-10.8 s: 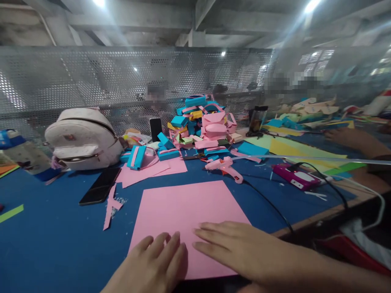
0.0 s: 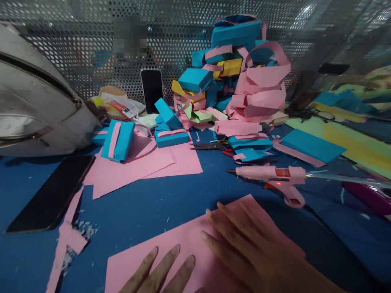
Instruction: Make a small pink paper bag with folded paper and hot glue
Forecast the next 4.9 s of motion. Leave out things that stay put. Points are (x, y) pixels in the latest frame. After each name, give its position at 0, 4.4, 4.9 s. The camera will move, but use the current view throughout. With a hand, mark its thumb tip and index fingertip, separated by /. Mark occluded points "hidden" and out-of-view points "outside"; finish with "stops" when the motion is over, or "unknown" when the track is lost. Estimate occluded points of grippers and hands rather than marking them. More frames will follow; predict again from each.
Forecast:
pink paper sheet: (199, 256) (202, 247) (204, 247)
right hand: (228, 267)/(204, 234) (225, 257)/(197, 242) (252, 266)/(239, 211)

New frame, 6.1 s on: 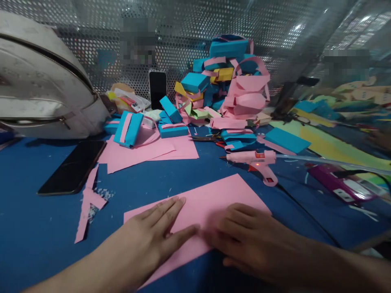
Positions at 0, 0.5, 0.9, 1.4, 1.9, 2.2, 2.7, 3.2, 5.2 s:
pink paper sheet: (194, 223) (196, 224) (194, 227) (192, 224) (191, 224) (192, 227) (194, 227) (195, 222) (201, 232)
left hand: (166, 240)/(198, 226) (167, 239)/(197, 227) (165, 240)/(198, 227) (173, 252)/(207, 247) (133, 290)/(182, 274) outside/(159, 287) outside (158, 262)/(206, 256) (227, 290)/(259, 272)
right hand: (221, 263)/(206, 237) (208, 280)/(187, 251) (192, 207)/(204, 221) (187, 202)/(194, 204) (188, 201)/(193, 202) (188, 202)/(194, 203) (189, 202)/(193, 202) (188, 202)/(192, 199) (214, 213)/(203, 219)

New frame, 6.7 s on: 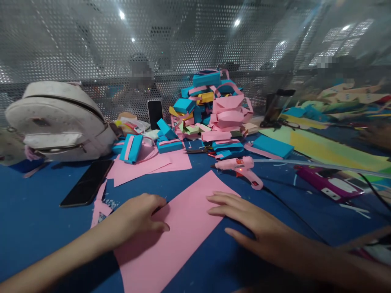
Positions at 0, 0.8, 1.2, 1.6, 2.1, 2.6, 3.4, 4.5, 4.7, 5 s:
pink paper sheet: (177, 228) (200, 236) (200, 227) (201, 236) (200, 238) (198, 237) (194, 246) (188, 237) (189, 236) (183, 240)
left hand: (167, 223)/(157, 218) (194, 243)/(193, 211) (160, 171)/(160, 177) (165, 176)/(159, 187) (164, 177)/(160, 190) (161, 173)/(155, 186) (156, 179)/(147, 192) (148, 175)/(149, 176) stops
right hand: (229, 231)/(209, 214) (194, 183)/(196, 151) (185, 195)/(191, 148) (178, 175)/(182, 159) (176, 180)/(176, 166) (175, 177)/(176, 166) (179, 165)/(183, 164) (176, 174)/(189, 180) (178, 172)/(186, 177) (178, 171)/(182, 170)

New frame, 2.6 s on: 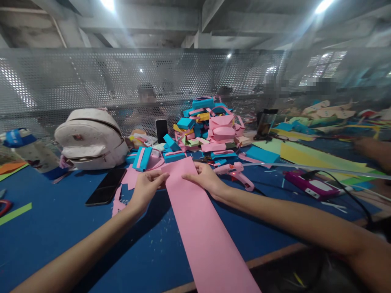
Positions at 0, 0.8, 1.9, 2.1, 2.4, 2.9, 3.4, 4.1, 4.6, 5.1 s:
pink paper sheet: (200, 221) (198, 229) (193, 225) (194, 224) (188, 228) (187, 232) (184, 229) (176, 217) (173, 210) (173, 201)
left hand: (171, 172)/(166, 183) (167, 177)/(160, 188) (161, 175)/(161, 177) (161, 175)/(160, 177) (161, 176)/(160, 178) (164, 180)/(162, 186) (158, 175)/(158, 177) (146, 166)/(147, 169) (140, 164)/(142, 163) (138, 162)/(139, 162)
right hand: (181, 174)/(181, 169) (184, 166)/(187, 166) (182, 172)/(192, 179) (183, 171)/(189, 177) (184, 170)/(187, 172) (184, 170)/(188, 172) (178, 182)/(188, 187) (177, 186)/(189, 194) (176, 188)/(188, 196) (177, 182)/(190, 189)

